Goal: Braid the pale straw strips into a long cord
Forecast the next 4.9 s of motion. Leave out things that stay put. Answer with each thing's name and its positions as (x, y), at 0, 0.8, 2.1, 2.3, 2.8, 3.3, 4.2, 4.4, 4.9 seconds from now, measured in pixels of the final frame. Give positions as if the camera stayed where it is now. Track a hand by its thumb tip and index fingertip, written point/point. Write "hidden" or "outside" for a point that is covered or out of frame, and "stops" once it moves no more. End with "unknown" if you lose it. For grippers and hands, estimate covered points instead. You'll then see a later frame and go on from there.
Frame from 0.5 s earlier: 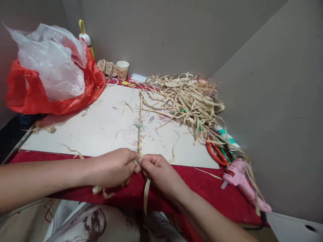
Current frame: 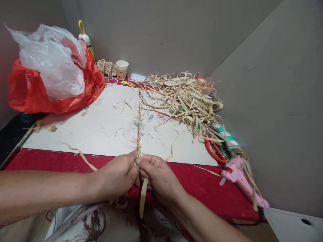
braided straw cord: (139, 131) (141, 128) (142, 129) (138, 123) (144, 117) (162, 90) (162, 21) (155, 41) outside
left hand: (140, 169)/(143, 169) (142, 157)/(139, 167) (144, 158)/(139, 169) (136, 154)/(130, 161) (137, 150)/(132, 150) (144, 131)/(134, 131) (155, 5)/(153, 28) (146, 23)/(145, 40) (138, 0)/(138, 17)
right hand: (135, 157)/(144, 171) (142, 159)/(141, 170) (142, 175)/(151, 190) (161, 124)/(165, 136) (138, 88)/(142, 92) (159, 59)/(160, 64) (162, 40)/(160, 48) (163, 42)/(162, 49) outside

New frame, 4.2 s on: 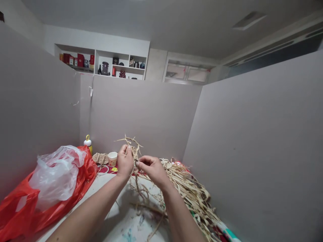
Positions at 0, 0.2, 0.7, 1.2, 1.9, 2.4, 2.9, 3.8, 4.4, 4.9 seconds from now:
braided straw cord: (135, 153) (134, 160) (157, 145) (146, 151) (133, 157) (134, 163) (135, 159) (136, 161) (136, 149) (137, 149)
left hand: (131, 147)/(132, 154) (128, 150)/(129, 157) (123, 144)/(123, 148) (116, 139)/(117, 143) (125, 147)/(126, 155) (130, 147)/(130, 155) (123, 145)/(124, 153) (128, 151)/(128, 157) (120, 143)/(121, 150) (119, 139)/(118, 147)
right hand: (137, 164)/(137, 167) (138, 163)/(139, 166) (184, 147)/(188, 148) (174, 150)/(175, 152) (134, 168)/(134, 171) (140, 169)/(133, 158) (140, 166)/(136, 164) (138, 166)/(135, 170) (140, 159)/(142, 152) (144, 158)/(147, 148)

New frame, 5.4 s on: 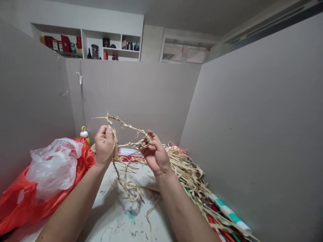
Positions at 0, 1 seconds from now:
left hand: (112, 127)/(113, 134) (124, 131)/(121, 139)

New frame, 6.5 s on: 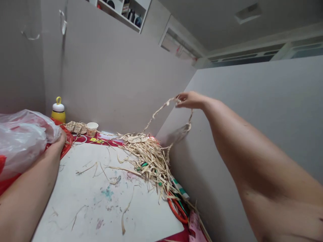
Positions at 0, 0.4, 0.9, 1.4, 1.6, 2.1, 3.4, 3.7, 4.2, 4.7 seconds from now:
braided straw cord: (160, 110) (165, 131) (130, 156) (132, 170) (133, 169) (132, 171) (133, 185) (136, 186) (135, 187) (134, 188)
right hand: (177, 103)/(175, 98) (175, 124)/(171, 123) (127, 137)/(126, 129) (135, 149)/(131, 142) (134, 145)/(131, 141) (135, 141)/(135, 145) (134, 144)/(136, 153) (144, 142)/(142, 149) (142, 137)/(144, 140) (142, 135)/(143, 135)

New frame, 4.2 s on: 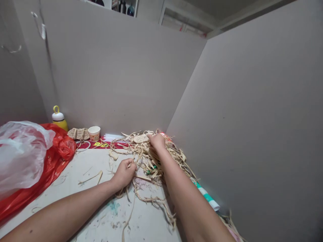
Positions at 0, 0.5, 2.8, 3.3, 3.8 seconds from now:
small woven straw sandal: (141, 138) (144, 137) (132, 144) stops
left hand: (135, 165)/(135, 170) (134, 167)/(134, 170) (138, 159)/(143, 158) (138, 161)/(139, 163) (139, 162)/(140, 165)
right hand: (149, 135)/(151, 138) (149, 133)/(149, 133) (137, 144)/(137, 138) stops

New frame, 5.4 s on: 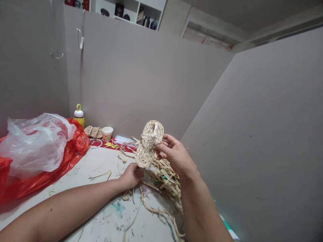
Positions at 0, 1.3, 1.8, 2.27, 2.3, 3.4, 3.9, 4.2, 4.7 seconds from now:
braided straw cord: (150, 209) (150, 209) (150, 209) (151, 208) (151, 208) (150, 203) (146, 200) stops
small woven straw sandal: (149, 143) (150, 143) (151, 144) (162, 147) (162, 147) hidden hidden hidden hidden
left hand: (145, 172)/(143, 175) (143, 172)/(142, 175) (142, 172)/(142, 176) (144, 170)/(143, 173) (145, 168)/(144, 172) (142, 149)/(139, 150) (143, 153)/(141, 156) (142, 156)/(137, 156) (141, 149)/(141, 151)
right hand: (155, 144)/(156, 140) (155, 145)/(158, 139) (156, 147)/(158, 141) (168, 143)/(169, 139) (168, 143)/(169, 139) (166, 151)/(160, 146) (154, 152)/(146, 149) (152, 155)/(152, 158) (149, 152)/(154, 159)

